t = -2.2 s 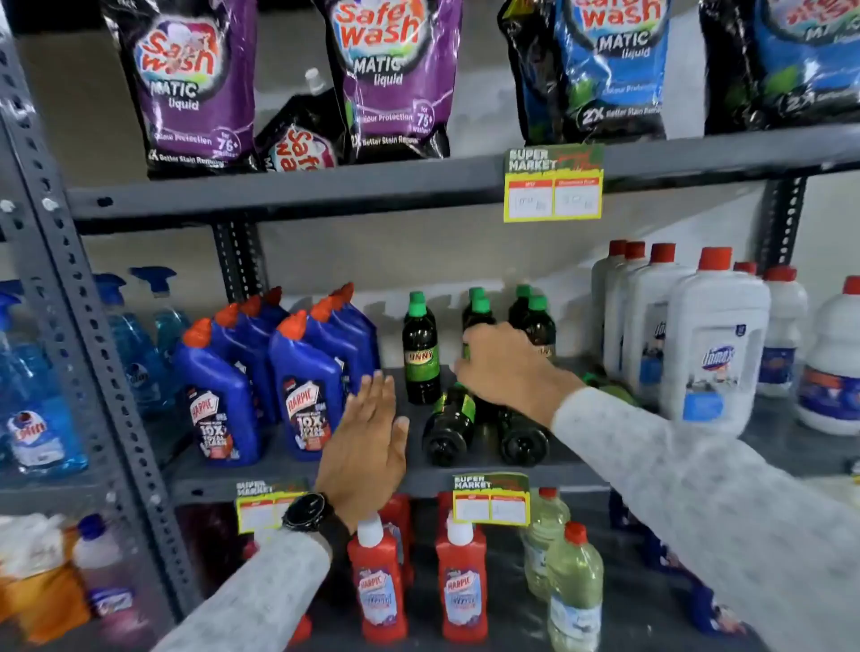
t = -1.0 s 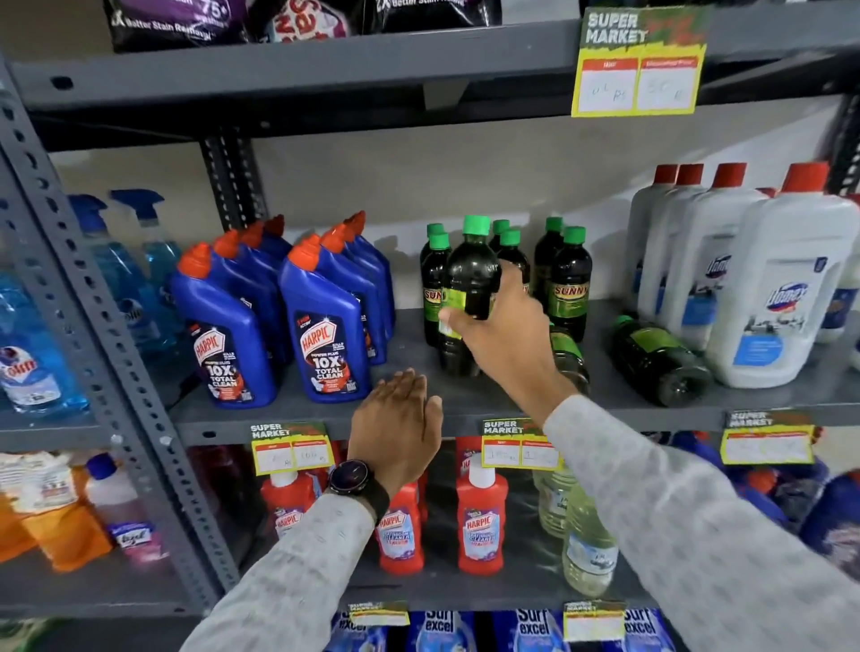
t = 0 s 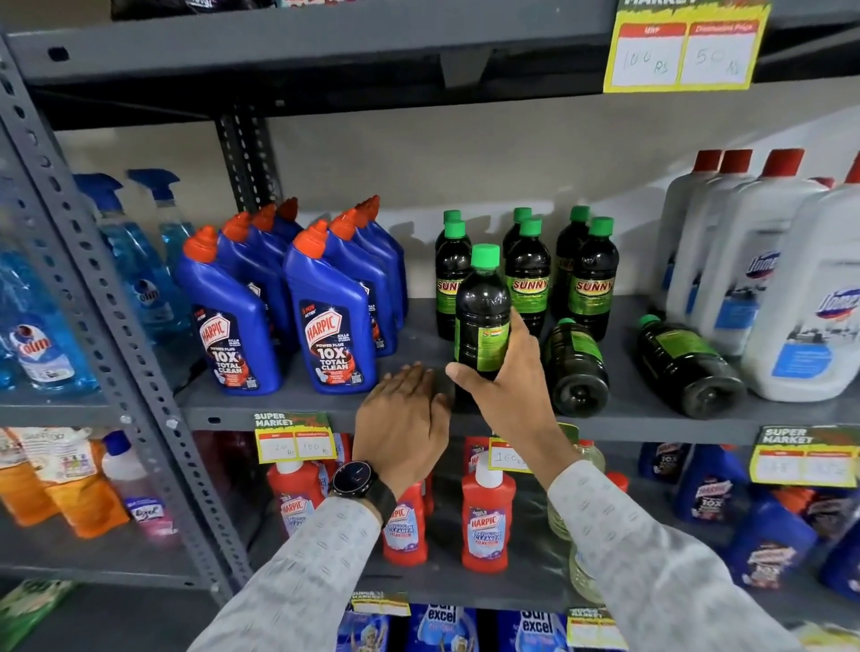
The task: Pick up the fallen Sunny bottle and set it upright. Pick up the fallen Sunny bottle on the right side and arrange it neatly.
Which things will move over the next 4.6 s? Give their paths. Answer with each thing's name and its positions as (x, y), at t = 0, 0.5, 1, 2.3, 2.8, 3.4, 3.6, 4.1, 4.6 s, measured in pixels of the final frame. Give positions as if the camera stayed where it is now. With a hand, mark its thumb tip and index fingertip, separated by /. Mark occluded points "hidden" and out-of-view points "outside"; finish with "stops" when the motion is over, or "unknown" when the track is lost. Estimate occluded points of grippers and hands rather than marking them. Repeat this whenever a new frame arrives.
dark Sunny bottle with green cap: (575, 367) (575, 367) (575, 367) (575, 367) (581, 371) (609, 281) (593, 318) (582, 325) (579, 326)
right hand: (450, 369)/(504, 308) (451, 374)/(495, 317) (460, 377)/(498, 312) (475, 364)/(515, 294) (551, 350)/(577, 364) (569, 310)/(625, 293) (563, 344)/(613, 320) (556, 355)/(581, 301) (553, 368)/(570, 317)

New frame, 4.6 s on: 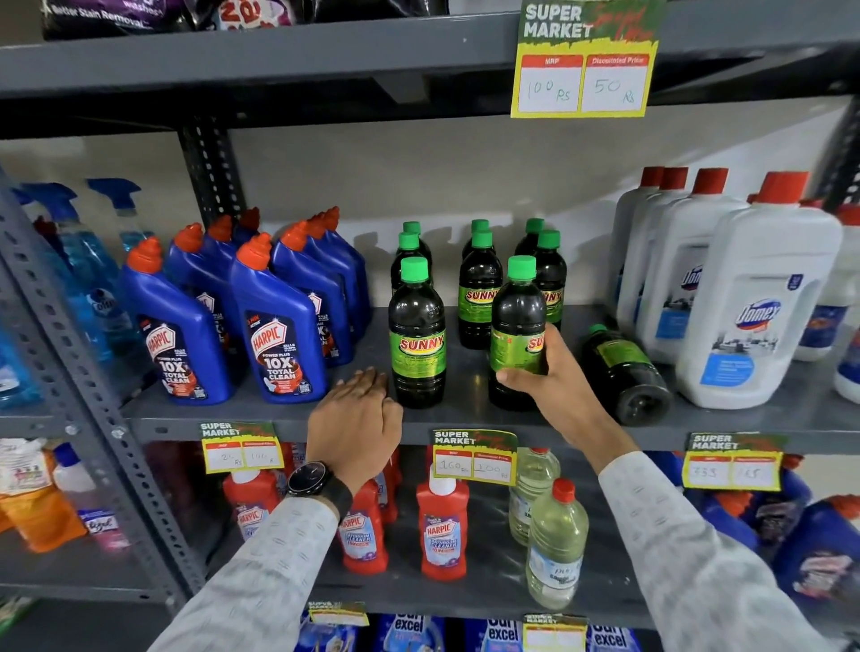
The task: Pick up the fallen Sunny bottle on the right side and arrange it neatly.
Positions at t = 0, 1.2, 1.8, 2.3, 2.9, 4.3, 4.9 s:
dark Sunny bottle with green cap: (625, 372) (625, 372) (625, 372) (615, 377) (613, 288) (592, 333) (590, 333)
right hand: (495, 377)/(513, 327) (484, 384)/(524, 331) (534, 327)/(563, 289) (581, 375)/(622, 356) (570, 311)/(628, 294) (556, 379)/(605, 326) (557, 377)/(611, 333)

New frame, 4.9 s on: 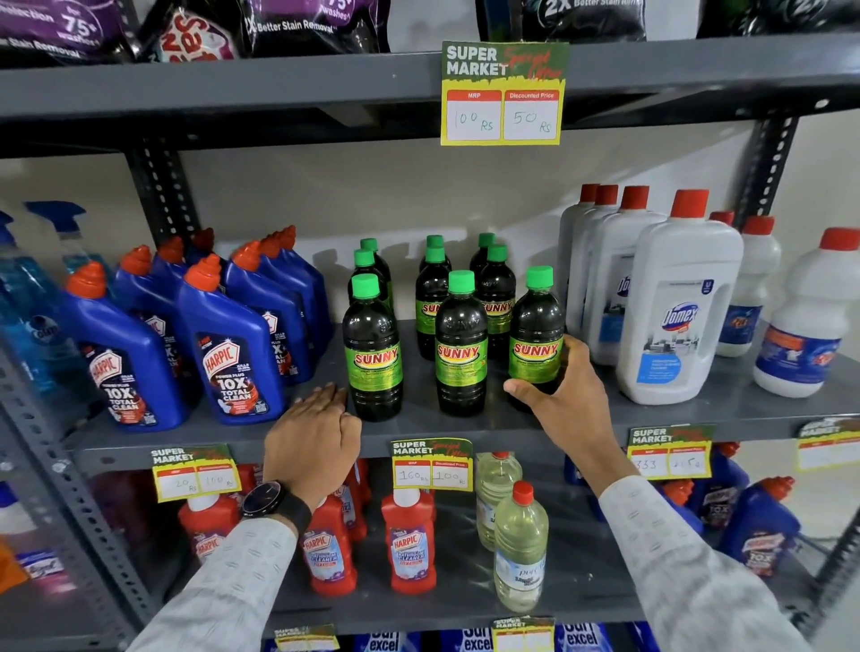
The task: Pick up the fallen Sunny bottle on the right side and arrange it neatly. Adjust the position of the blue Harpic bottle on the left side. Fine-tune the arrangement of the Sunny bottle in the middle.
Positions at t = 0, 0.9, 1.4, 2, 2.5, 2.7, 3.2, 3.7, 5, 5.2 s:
dark Sunny bottle with green cap: (372, 351) (372, 351) (372, 351) (372, 351) (372, 351) (372, 351) (372, 345) (348, 349) stops
dark Sunny bottle with green cap: (461, 347) (461, 347) (461, 347) (461, 347) (461, 347) (461, 347) (462, 343) (441, 347) stops
blue Harpic bottle: (122, 356) (114, 351) (141, 344) (145, 346) (141, 344) (135, 357) stops
blue Harpic bottle: (230, 350) (239, 336) (258, 336) (261, 342) (249, 336) (241, 350) stops
left hand: (346, 411)/(341, 397) (142, 402)/(45, 369) (182, 400)/(72, 360) (174, 397)/(65, 361) (165, 393)/(56, 360) (166, 413)/(110, 370) (409, 398)/(345, 341) (380, 401)/(319, 342) (457, 400)/(399, 340) (453, 398)/(407, 341)
right hand: (507, 383)/(556, 339) (191, 407)/(282, 336) (203, 407)/(281, 341) (208, 409)/(283, 344) (201, 410)/(282, 340) (275, 410)/(321, 338) (440, 392)/(502, 337) (420, 398)/(465, 342) (509, 381)/(565, 343) (503, 381)/(545, 346)

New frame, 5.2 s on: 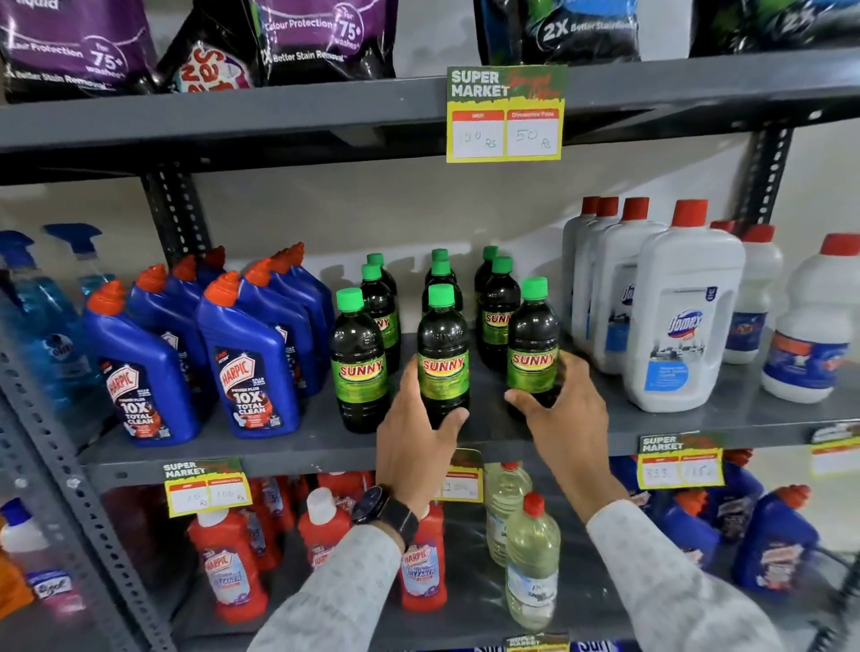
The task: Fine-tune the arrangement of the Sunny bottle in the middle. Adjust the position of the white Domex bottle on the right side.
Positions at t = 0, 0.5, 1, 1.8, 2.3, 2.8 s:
small white bottle with red cap: (813, 324) (813, 324) (813, 324) (820, 321) (823, 318) (830, 316)
left hand: (462, 408)/(415, 353) (465, 409)/(415, 354) (666, 397)/(620, 340) (678, 388)/(644, 343) (675, 390)/(652, 343) (679, 387)/(615, 328)
right hand: (511, 391)/(551, 355) (501, 393)/(541, 356) (757, 379)/(846, 341) (787, 377)/(837, 336) (787, 376)/(835, 335) (786, 373)/(844, 336)

